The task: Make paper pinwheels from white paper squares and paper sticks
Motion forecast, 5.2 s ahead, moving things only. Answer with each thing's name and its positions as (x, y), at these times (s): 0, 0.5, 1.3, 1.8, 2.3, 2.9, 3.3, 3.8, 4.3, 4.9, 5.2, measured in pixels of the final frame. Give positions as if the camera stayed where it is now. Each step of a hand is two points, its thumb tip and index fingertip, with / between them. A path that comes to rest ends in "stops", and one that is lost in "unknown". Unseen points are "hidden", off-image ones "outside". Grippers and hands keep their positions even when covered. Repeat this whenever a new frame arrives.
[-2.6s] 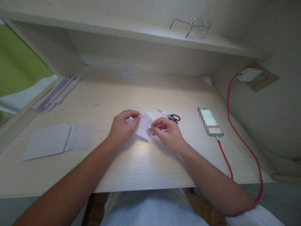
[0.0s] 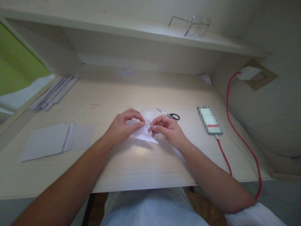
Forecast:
white paper pinwheel: (146, 131) (145, 134) (145, 128) (145, 129) (144, 129) (144, 128) (148, 119) (150, 121) (147, 123) (147, 125) (146, 126)
left hand: (145, 123)/(144, 124) (146, 127)/(146, 128) (142, 123)/(142, 120) (146, 124)/(147, 117) (147, 127)/(147, 121) (148, 128)/(146, 120) (143, 121)/(142, 120) (144, 124)/(150, 124) (146, 123)/(149, 125) (147, 124)/(149, 126) (146, 123)/(146, 126)
right hand: (152, 128)/(153, 126) (149, 132)/(149, 130) (152, 128)/(152, 125) (152, 128)/(152, 126) (151, 130)/(150, 127) (153, 131)/(150, 129) (154, 122)/(157, 120) (153, 124)/(155, 122) (152, 126)/(154, 124) (152, 128)/(152, 126) (151, 127)/(152, 125)

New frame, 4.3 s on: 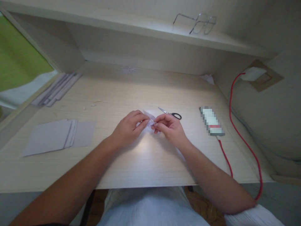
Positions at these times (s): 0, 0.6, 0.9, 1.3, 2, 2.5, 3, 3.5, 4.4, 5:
white paper pinwheel: (149, 122) (149, 124) (147, 124) (146, 126) (145, 125) (146, 126) (148, 127) (148, 129) (147, 134) (147, 135)
left hand: (148, 122)/(150, 123) (149, 123)/(150, 124) (148, 122)/(148, 125) (148, 124)/(148, 127) (147, 124)/(142, 123) (148, 124)/(143, 124) (148, 124)/(148, 125) (150, 126)/(144, 128) (149, 130)/(148, 130) (149, 132)/(149, 132)
right hand: (154, 125)/(155, 123) (154, 127)/(154, 125) (153, 126)/(153, 124) (152, 127)/(152, 126) (153, 128)/(152, 127) (153, 127)/(153, 126) (154, 127)/(154, 126) (154, 128)/(154, 127) (156, 131)/(154, 130) (156, 132)/(153, 131)

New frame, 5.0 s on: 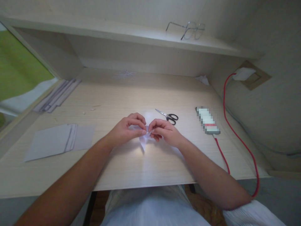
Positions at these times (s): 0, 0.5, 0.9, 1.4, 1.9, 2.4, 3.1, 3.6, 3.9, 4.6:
white paper pinwheel: (145, 136) (145, 137) (146, 135) (146, 134) (149, 124) (155, 118) (152, 119) stops
left hand: (147, 132)/(147, 133) (147, 133)/(146, 133) (148, 131)/(148, 132) (149, 128)/(148, 129) (146, 123)/(140, 122) (152, 123)/(152, 121) (150, 124)/(146, 119) (149, 122)/(147, 117) (148, 120)/(146, 116) (151, 121)/(151, 118)
right hand: (153, 132)/(150, 131) (152, 133)/(150, 131) (150, 134)/(149, 129) (148, 131)/(151, 130) (152, 123)/(155, 122) (158, 118)/(161, 116) (155, 121)/(158, 120) (155, 122)/(156, 122) (153, 122)/(152, 120) (158, 124)/(153, 121)

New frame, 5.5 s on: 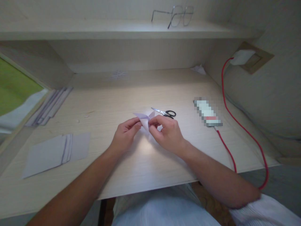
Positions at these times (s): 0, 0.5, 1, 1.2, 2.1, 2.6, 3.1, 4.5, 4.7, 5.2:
white paper pinwheel: (145, 120) (145, 121) (144, 127) (145, 127) (146, 138) (145, 137) (143, 135) (142, 127) stops
left hand: (145, 123)/(148, 120) (144, 123)/(149, 122) (142, 127)/(141, 124) (142, 129)/(141, 127) (145, 144)/(142, 135) (144, 141)/(140, 140) (142, 136)/(139, 139) (139, 126)/(132, 118) (139, 125)/(137, 127) (139, 123)/(139, 125)
right hand: (153, 126)/(149, 127) (153, 126)/(149, 127) (149, 124)/(149, 124) (149, 123)/(147, 124) (147, 132)/(147, 135) (146, 134)/(146, 133) (146, 134)/(146, 132) (146, 128)/(149, 128) (146, 128)/(150, 128) (144, 127)/(148, 128)

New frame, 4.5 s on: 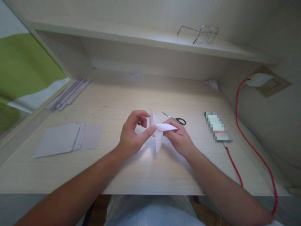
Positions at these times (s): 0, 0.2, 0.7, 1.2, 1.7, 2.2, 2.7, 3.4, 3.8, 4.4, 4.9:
left hand: (155, 127)/(150, 119) (156, 126)/(153, 128) (155, 125)/(154, 126) (156, 128)/(159, 125) (156, 127)/(159, 122) (156, 126)/(155, 127) (153, 124)/(153, 126) (154, 124)/(154, 124) (155, 126)/(154, 126) (154, 127)/(154, 126) (151, 123)/(152, 121)
right hand: (161, 131)/(163, 131) (161, 131)/(164, 131) (160, 129)/(163, 131) (161, 130)/(164, 129) (162, 130)/(165, 128) (162, 130)/(163, 130) (159, 130)/(160, 130) (156, 130)/(159, 129) (158, 131)/(159, 130) (159, 131)/(162, 128) (164, 125)/(170, 123)

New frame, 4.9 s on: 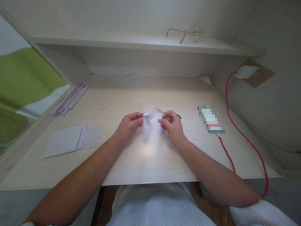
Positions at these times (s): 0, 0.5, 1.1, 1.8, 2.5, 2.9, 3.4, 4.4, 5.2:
white paper pinwheel: (148, 121) (147, 118) (144, 116) (154, 119) (151, 119) (152, 123) (151, 124) (151, 122) (151, 121)
left hand: (146, 119)/(147, 118) (144, 118)/(146, 116) (142, 115)/(143, 115) (149, 118)/(148, 122) (149, 119)/(147, 123) (148, 122)/(148, 126) (149, 122)/(146, 126) (92, 96)/(91, 96) (87, 95)/(71, 90)
right hand: (158, 120)/(164, 118) (156, 121)/(160, 121) (155, 124)/(156, 123) (153, 125)/(151, 119) (156, 122)/(153, 122) (154, 124)/(153, 125) (152, 124)/(151, 124) (153, 124)/(154, 128) (152, 124)/(154, 127)

